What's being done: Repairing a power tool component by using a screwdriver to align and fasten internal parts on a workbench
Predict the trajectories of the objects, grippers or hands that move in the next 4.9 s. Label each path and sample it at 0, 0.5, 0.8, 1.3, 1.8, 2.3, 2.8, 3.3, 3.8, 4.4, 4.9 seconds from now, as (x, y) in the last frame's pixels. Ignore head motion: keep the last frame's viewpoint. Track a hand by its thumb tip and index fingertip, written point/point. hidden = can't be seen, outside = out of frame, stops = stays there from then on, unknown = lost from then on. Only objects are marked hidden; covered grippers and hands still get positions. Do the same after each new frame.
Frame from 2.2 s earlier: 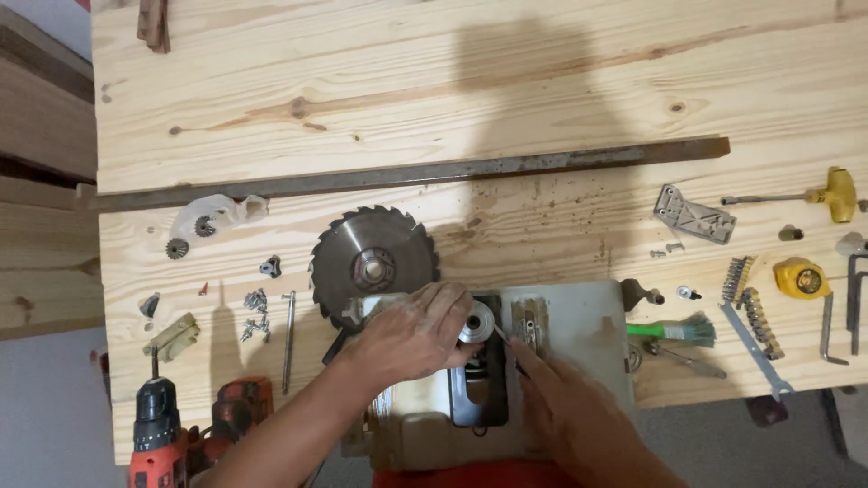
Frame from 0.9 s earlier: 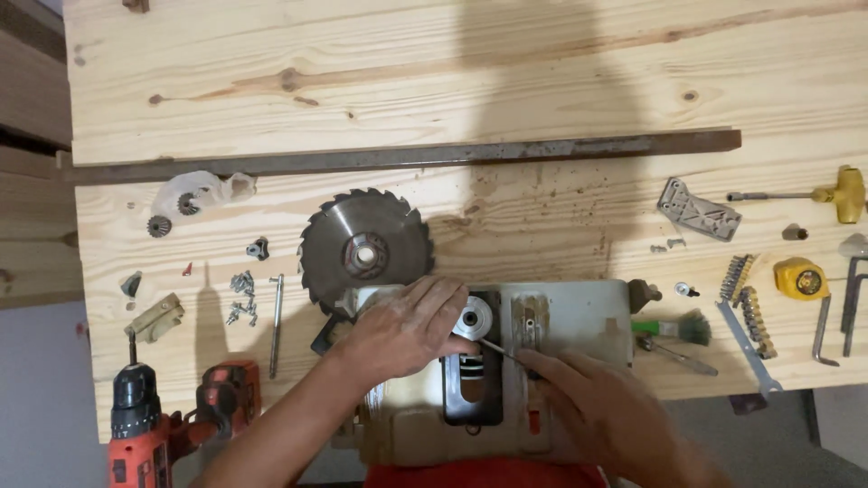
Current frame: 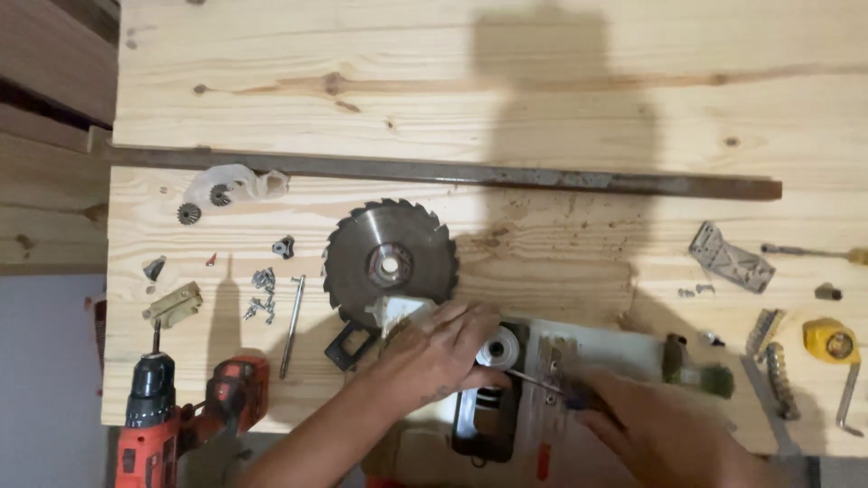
blue-handled screwdriver: (570, 394) (556, 305) (524, 301) (538, 288) (578, 285) (567, 263) (564, 277) (562, 276) (573, 270) (571, 283) (567, 273)
grey metal saw housing with pulley: (513, 404) (503, 402) (505, 410) (501, 404) (523, 393) (528, 382) (529, 377) (527, 374) (527, 373) (536, 383) (531, 377)
left hand: (501, 383)/(493, 317) (509, 384)/(463, 332) (520, 379)/(480, 321) (511, 368)/(476, 314) (519, 353)/(491, 301) (529, 343)/(500, 297) (528, 333)/(496, 286) (526, 332)/(495, 283) (524, 331)/(495, 283) (526, 334)/(497, 287) (522, 341)/(492, 287)
right hand: (582, 416)/(566, 380) (559, 312)/(547, 304) (517, 330)/(506, 314) (532, 308)/(529, 297) (573, 304)/(570, 292) (558, 295)/(553, 281) (546, 252)/(591, 261) (542, 257)/(594, 264) (556, 244)/(605, 252) (548, 247)/(591, 255) (552, 243)/(595, 252)

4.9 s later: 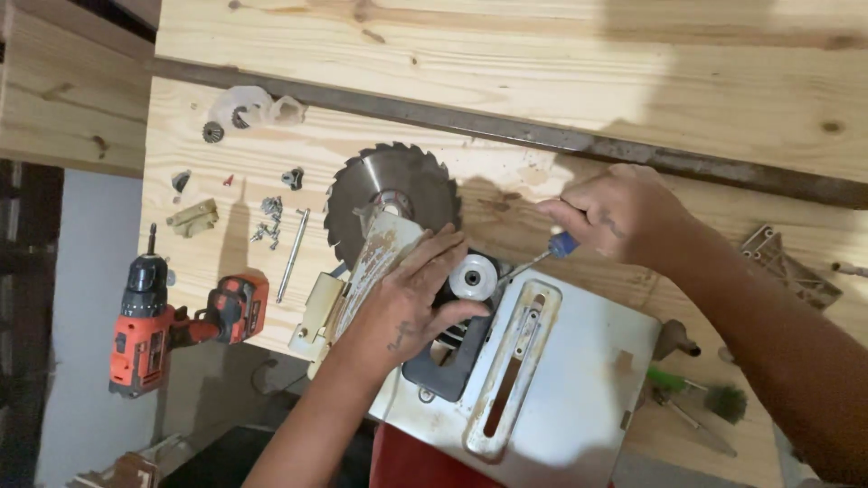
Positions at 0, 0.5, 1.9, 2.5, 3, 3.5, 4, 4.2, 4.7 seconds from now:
blue-handled screwdriver: (562, 244) (548, 237) (537, 200) (515, 240) (507, 235) (500, 220) (540, 230) (524, 235) (542, 216)
grey metal saw housing with pulley: (486, 346) (480, 339) (480, 352) (483, 347) (479, 335) (479, 327) (474, 340) (479, 336) (481, 331)
left hand: (485, 307)/(464, 244) (481, 300)/(462, 237) (475, 321)/(458, 253) (483, 305)/(460, 253) (472, 295)/(453, 241) (479, 299)/(457, 241) (462, 316)/(442, 251) (462, 317)/(443, 251) (431, 279)/(442, 250)
right hand: (551, 207)/(600, 226) (534, 199)/(580, 207) (509, 160)/(583, 171) (501, 194)/(548, 215) (491, 194)/(542, 208) (490, 198)/(536, 206) (520, 201)/(565, 214) (500, 210)/(554, 225) (520, 179)/(557, 177)

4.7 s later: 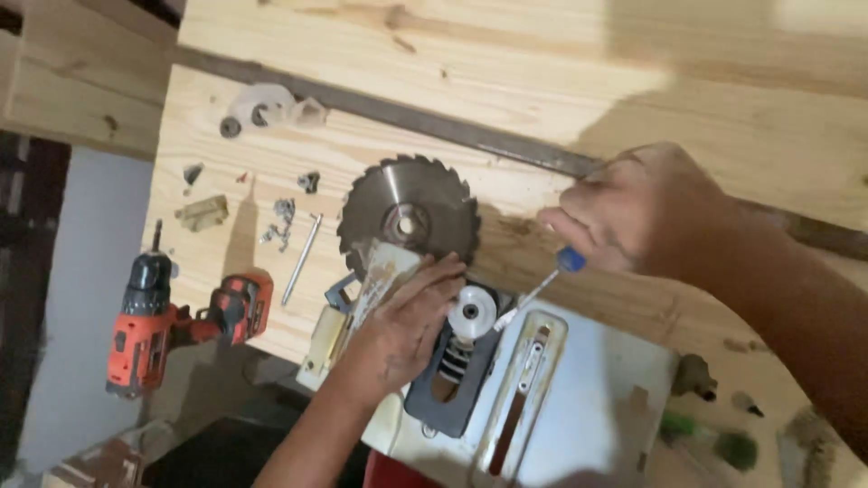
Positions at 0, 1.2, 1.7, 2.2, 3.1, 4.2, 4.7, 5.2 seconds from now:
blue-handled screwdriver: (570, 259) (583, 294) (591, 273) (599, 272) (603, 272) (607, 276) (633, 264) (557, 352)
grey metal saw housing with pulley: (499, 375) (512, 402) (516, 402) (543, 398) (537, 402) (550, 406) (524, 400) (501, 403)
left hand: (449, 314)/(463, 286) (469, 375)/(482, 320) (569, 314)/(531, 320) (525, 312)/(531, 281) (488, 354)/(510, 309) (490, 337)/(525, 330) (483, 342)/(505, 322) (470, 353)/(487, 313)
right hand: (549, 219)/(587, 220) (575, 350)/(592, 331) (567, 335)/(608, 331) (576, 333)/(619, 320) (582, 334)/(626, 321) (580, 338)/(625, 322) (613, 315)/(641, 311) (525, 366)/(520, 347)

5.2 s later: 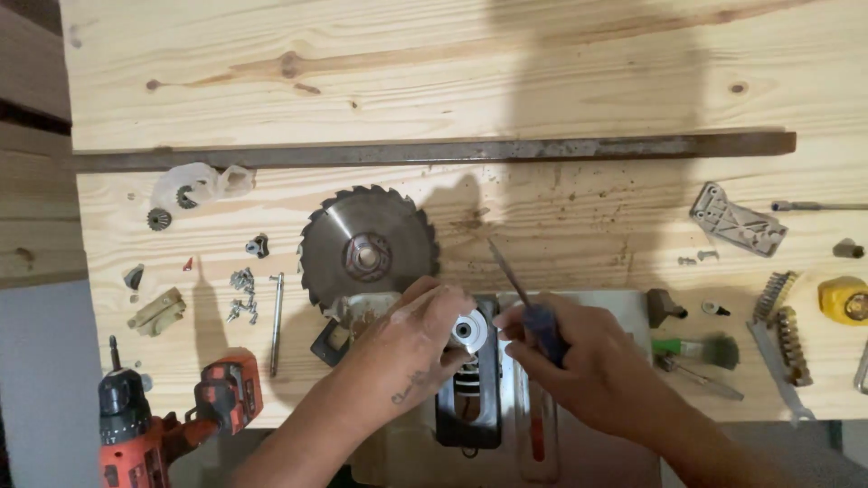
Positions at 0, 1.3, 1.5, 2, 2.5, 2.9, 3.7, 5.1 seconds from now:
blue-handled screwdriver: (538, 323) (566, 333) (561, 333) (547, 330) (546, 332) (559, 331) stops
grey metal saw housing with pulley: (505, 386) (478, 345) (483, 349) (468, 342) (470, 351) (479, 355) (473, 352) (478, 366)
left hand: (463, 351)/(465, 309) (442, 323)/(442, 298) (466, 345)/(442, 317) (460, 312)/(420, 324) (453, 342)/(436, 329) (484, 340)/(448, 345) (468, 328)/(424, 337) (437, 329)/(451, 314)
right hand: (515, 345)/(505, 330) (518, 341)/(527, 354) (514, 340)/(533, 363) (499, 341)/(517, 364) (503, 346)/(522, 358) (511, 351)/(532, 364) (515, 353)/(532, 358) (521, 365)/(531, 356)

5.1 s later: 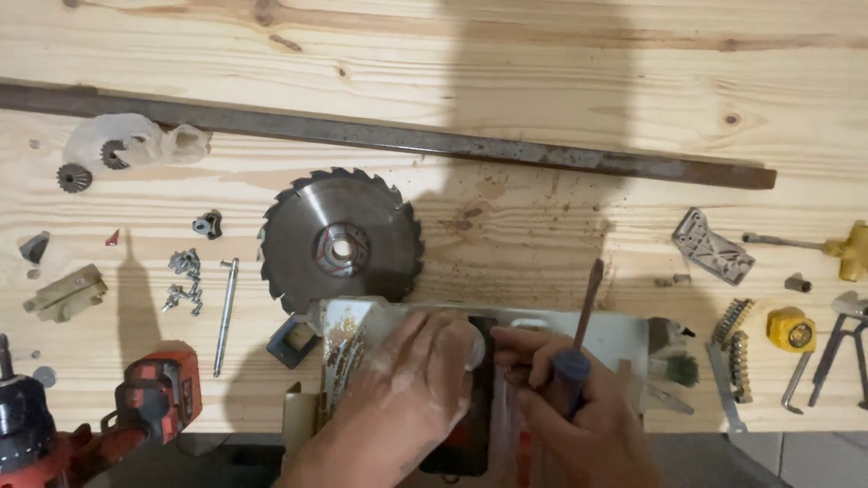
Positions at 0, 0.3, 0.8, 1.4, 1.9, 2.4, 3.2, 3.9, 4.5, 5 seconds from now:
blue-handled screwdriver: (571, 366) (652, 392) (714, 410) (716, 426) (651, 409) (607, 432) (531, 465) (518, 469) (766, 429) (671, 313)
grey metal saw housing with pulley: (488, 400) (495, 417) (499, 419) (511, 427) (511, 426) (483, 425) (458, 445) (459, 441) (473, 432) (485, 419)
left hand: (446, 357)/(467, 343) (457, 377)/(454, 325) (438, 376)/(469, 356) (412, 393)/(478, 319) outside/(459, 391) (383, 470)/(393, 451) outside/(392, 456) outside/(394, 453) (384, 474)/(383, 453) (394, 464)/(396, 444)
right hand: (528, 395)/(543, 389) (599, 395)/(614, 409) (651, 388)/(677, 407) (653, 391)/(673, 420) (624, 425)/(647, 390) outside/(682, 452) outside/(582, 470) outside/(563, 480) (751, 475)/outside (655, 351)/(694, 365)

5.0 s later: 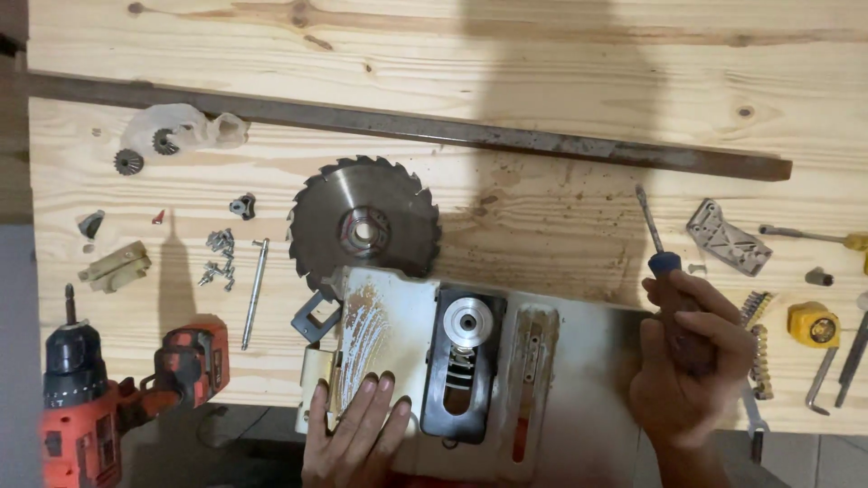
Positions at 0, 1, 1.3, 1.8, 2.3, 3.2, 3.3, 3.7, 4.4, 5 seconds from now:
blue-handled screwdriver: (669, 278) (660, 280) (659, 278) (664, 280) (658, 275) (628, 314) (634, 305) (608, 296) (609, 305) (600, 315)
grey metal saw housing with pulley: (491, 385) (498, 398) (498, 401) (499, 402) (496, 397) (479, 400) (483, 396) (485, 392) (484, 390) (484, 383)
left hand: (403, 425)/(405, 403) (403, 431)/(412, 411) (402, 432)/(411, 412) (399, 434)/(410, 413) (361, 436)/(406, 400) (360, 435)/(377, 403) (352, 430)/(379, 400) (357, 429)/(381, 395) (366, 423)/(378, 396) (369, 419)/(383, 394)
right hand: (654, 318)/(689, 324) (648, 309)/(661, 303) (649, 309)/(659, 301) (650, 308)/(661, 295) (642, 299)/(659, 278) (583, 335)/(596, 328) (592, 320)/(597, 305) (537, 329)/(539, 334) (547, 330)/(547, 341) (535, 349)/(553, 360)

